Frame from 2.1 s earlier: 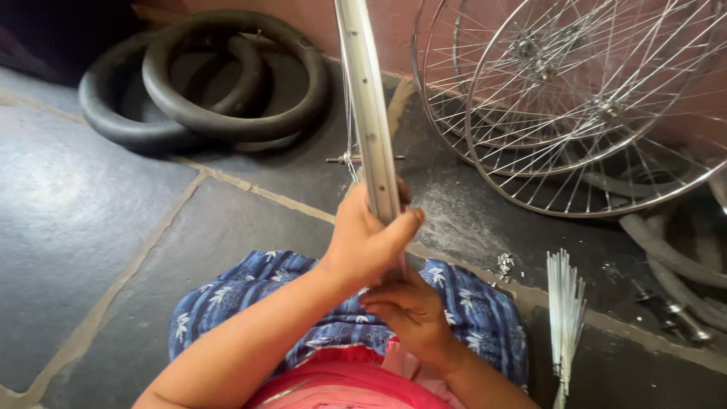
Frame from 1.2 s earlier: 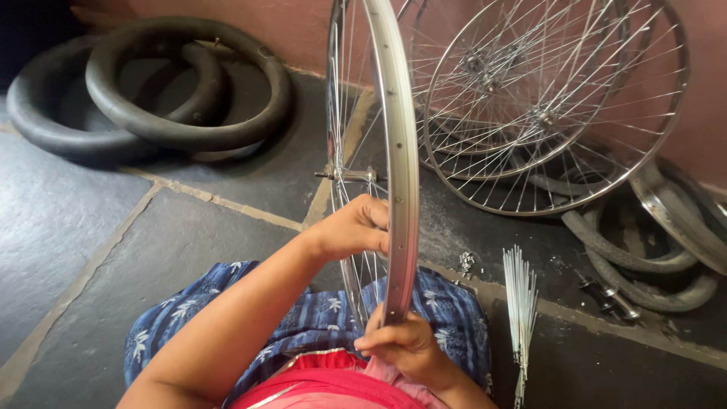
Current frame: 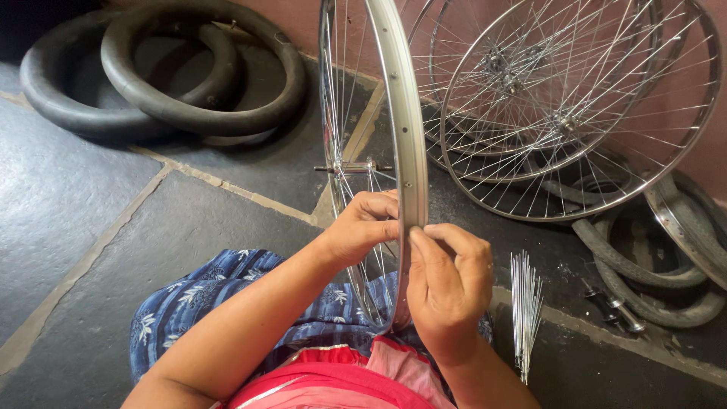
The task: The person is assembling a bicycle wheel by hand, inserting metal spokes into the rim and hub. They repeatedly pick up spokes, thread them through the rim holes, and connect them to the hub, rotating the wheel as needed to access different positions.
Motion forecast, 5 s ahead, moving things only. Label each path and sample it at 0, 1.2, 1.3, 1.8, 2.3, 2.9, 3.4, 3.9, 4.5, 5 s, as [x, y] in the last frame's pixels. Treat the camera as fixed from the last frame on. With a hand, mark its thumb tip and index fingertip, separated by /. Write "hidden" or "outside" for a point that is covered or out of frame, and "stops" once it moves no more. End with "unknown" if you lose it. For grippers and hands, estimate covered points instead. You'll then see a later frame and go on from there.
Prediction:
small silver spoke nipple: [418, 229] [417, 230] [416, 230] [413, 231] [411, 231] [406, 231] [398, 280] stops
left hand: [404, 231]/[414, 225] [402, 230]/[411, 226] [403, 228]/[409, 225] [402, 229]/[409, 226] [399, 231]/[409, 227] [398, 230]/[407, 222] [394, 234]/[406, 226] [393, 231]/[405, 224] [392, 231]/[399, 227] [391, 217]/[412, 205]
right hand: [413, 239]/[416, 232] [414, 237]/[417, 232] [410, 238]/[416, 233] [410, 236]/[411, 231] [414, 254]/[408, 235] [402, 248]/[405, 233] [399, 284]/[430, 259] [399, 287]/[428, 264] [398, 288]/[423, 268] [396, 285]/[424, 259]

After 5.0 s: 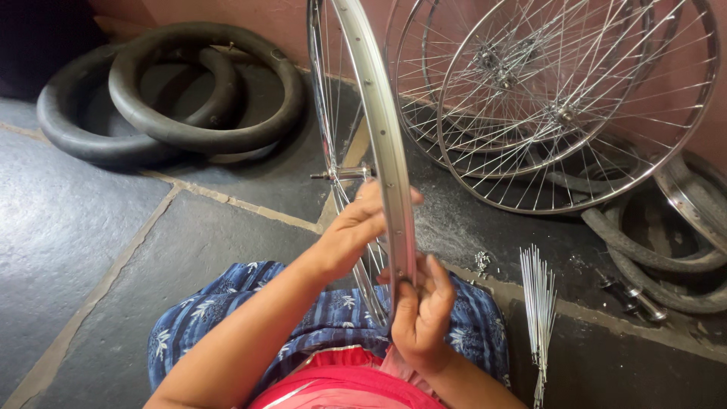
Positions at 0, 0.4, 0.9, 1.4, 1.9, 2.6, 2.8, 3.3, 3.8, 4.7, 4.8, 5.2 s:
partly laced silver bicycle wheel: [354, 173] [346, 169] [338, 175] [337, 174] [342, 182] [333, 178] [334, 178] [347, 182] stops
thin steel spoke: hidden hidden hidden [538, 319] [527, 234] [428, 231] [425, 228] [393, 209] [370, 193] [299, 158] [294, 159] [283, 145]
left hand: [392, 219]/[413, 206] [313, 224]/[305, 177] [286, 311]/[260, 288] [242, 253]/[221, 163] [208, 288]/[182, 210] [168, 259]/[149, 174] [168, 262]/[148, 177] [193, 280]/[182, 202] [206, 279]/[189, 204] [284, 143]/[283, 140] [273, 145]/[270, 139] [262, 134]/[239, 117]
right hand: [404, 288]/[429, 259] [325, 325]/[327, 265] [525, 334]/[548, 332] [546, 349]/[547, 352] [563, 297]/[562, 293] [477, 256]/[476, 253] [471, 251]/[469, 249] [451, 231]/[448, 232] [442, 210]/[439, 211] [369, 193]/[379, 169] [368, 195]/[381, 169] [364, 195]/[368, 177]

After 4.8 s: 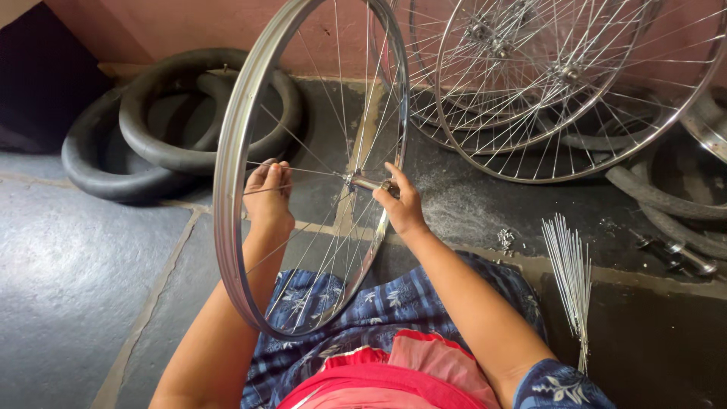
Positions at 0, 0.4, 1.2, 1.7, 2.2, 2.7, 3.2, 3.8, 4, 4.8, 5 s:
partly laced silver bicycle wheel: [358, 182] [356, 182] [357, 185] [360, 182] [352, 184] [338, 185] [335, 171] [355, 168] [373, 168] [360, 177] [352, 180]
thin steel spoke: [298, 169] [281, 158] [316, 152] hidden hidden hidden hidden hidden hidden hidden hidden
left hand: [276, 159]/[273, 154] [260, 152]/[237, 140] [305, 136]/[312, 132] [269, 196]/[277, 179] [245, 284]/[249, 256] [244, 310]/[237, 282] [235, 254]/[228, 228] [344, 251]/[336, 218] [411, 237]/[402, 207] [420, 241]/[427, 238] [396, 243]/[405, 240]
right hand: [375, 191]/[384, 164] [370, 193]/[373, 174] [368, 197]/[373, 176] [371, 195]/[377, 173] [441, 212]/[443, 197] [525, 261]/[526, 254] [524, 253]/[520, 247] [456, 275]/[452, 273] [400, 332]/[398, 326] [412, 355]/[409, 346] [421, 356]/[419, 349]

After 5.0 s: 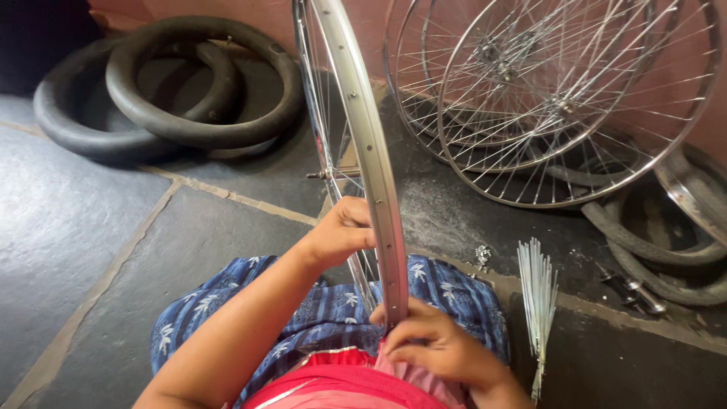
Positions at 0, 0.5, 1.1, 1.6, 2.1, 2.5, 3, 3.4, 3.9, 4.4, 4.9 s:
small silver spoke nipple: hidden [411, 248] [403, 236] [402, 242] [401, 237] [410, 251] [406, 239] [400, 239] [394, 238] [395, 241] [401, 275]
right hand: [392, 356]/[391, 349] [419, 259]/[420, 248] [405, 247]/[401, 237] [401, 251]/[400, 245] [400, 252]/[399, 243] [415, 254]/[421, 250] [404, 249]/[403, 243] [402, 249]/[400, 243] [393, 255]/[391, 245] [398, 272]/[391, 244] [407, 279]/[423, 252]

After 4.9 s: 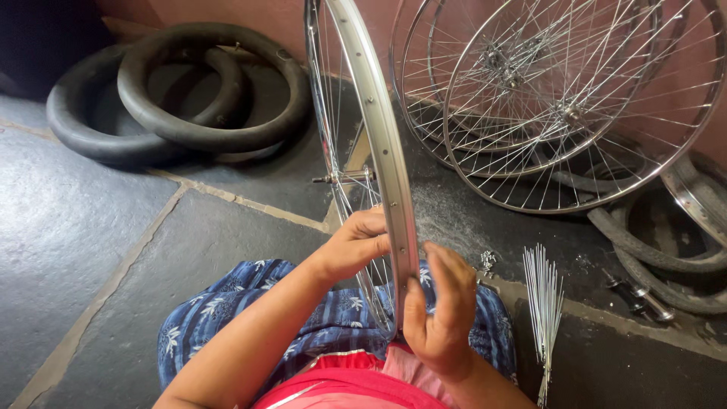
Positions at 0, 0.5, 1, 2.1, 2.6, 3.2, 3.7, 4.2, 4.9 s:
partly laced silver bicycle wheel: [357, 176] [356, 177] [355, 177] [356, 177] [333, 171] [355, 176] [374, 198] [356, 204] [354, 178]
thin steel spoke: hidden hidden hidden hidden hidden hidden [553, 344] [571, 311] [462, 176]
left hand: [398, 244]/[406, 245] [403, 243]/[413, 245] [399, 242]/[412, 242] [389, 235]/[409, 245] [311, 240]/[301, 188] [305, 306]/[271, 289] [307, 262]/[299, 196] [249, 293]/[228, 212] [215, 240]/[199, 171]
right hand: [416, 281]/[432, 255] [412, 300]/[442, 272] [412, 300]/[440, 272] [405, 299]/[430, 271] [386, 298]/[394, 255] [529, 359]/[546, 358] [559, 366]/[564, 365] [588, 360]/[594, 363] [531, 193]/[530, 195]

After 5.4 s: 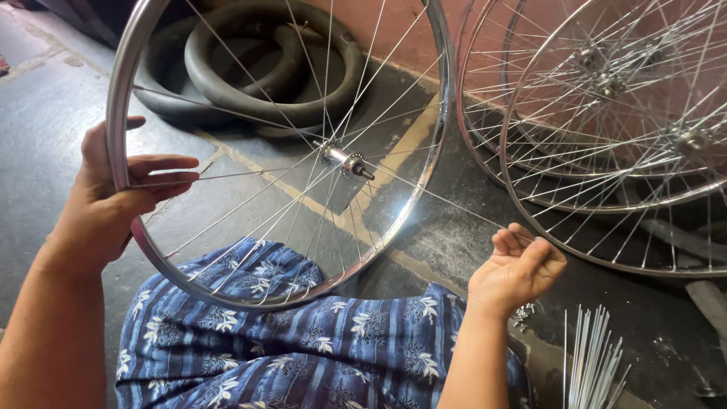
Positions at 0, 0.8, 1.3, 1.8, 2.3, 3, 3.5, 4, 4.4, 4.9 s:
partly laced silver bicycle wheel: [337, 157] [344, 162] [345, 163] [346, 168] [354, 169] [374, 174] [377, 172] [369, 172] [359, 174] [337, 190]
thin steel spoke: [450, 203] [445, 203] [444, 203] [410, 186] [334, 151] [296, 145] [295, 123] [315, 122] [306, 119] hidden
left hand: [152, 201]/[133, 121] [156, 213]/[146, 129] [157, 215]/[145, 131] [166, 223]/[158, 143] [181, 239]/[204, 173] [269, 123]/[277, 117] [273, 108]/[252, 80] [321, 55]/[310, 54] [274, 72]/[297, 59] [212, 248]/[229, 204]
right hand: [548, 242]/[544, 238] [536, 241]/[533, 238] [536, 240]/[531, 237] [493, 215]/[490, 215] [377, 178]/[407, 159] [386, 189]/[406, 170] [385, 189]/[402, 173] [375, 183]/[392, 169] [377, 184]/[395, 169] [417, 201]/[428, 189]

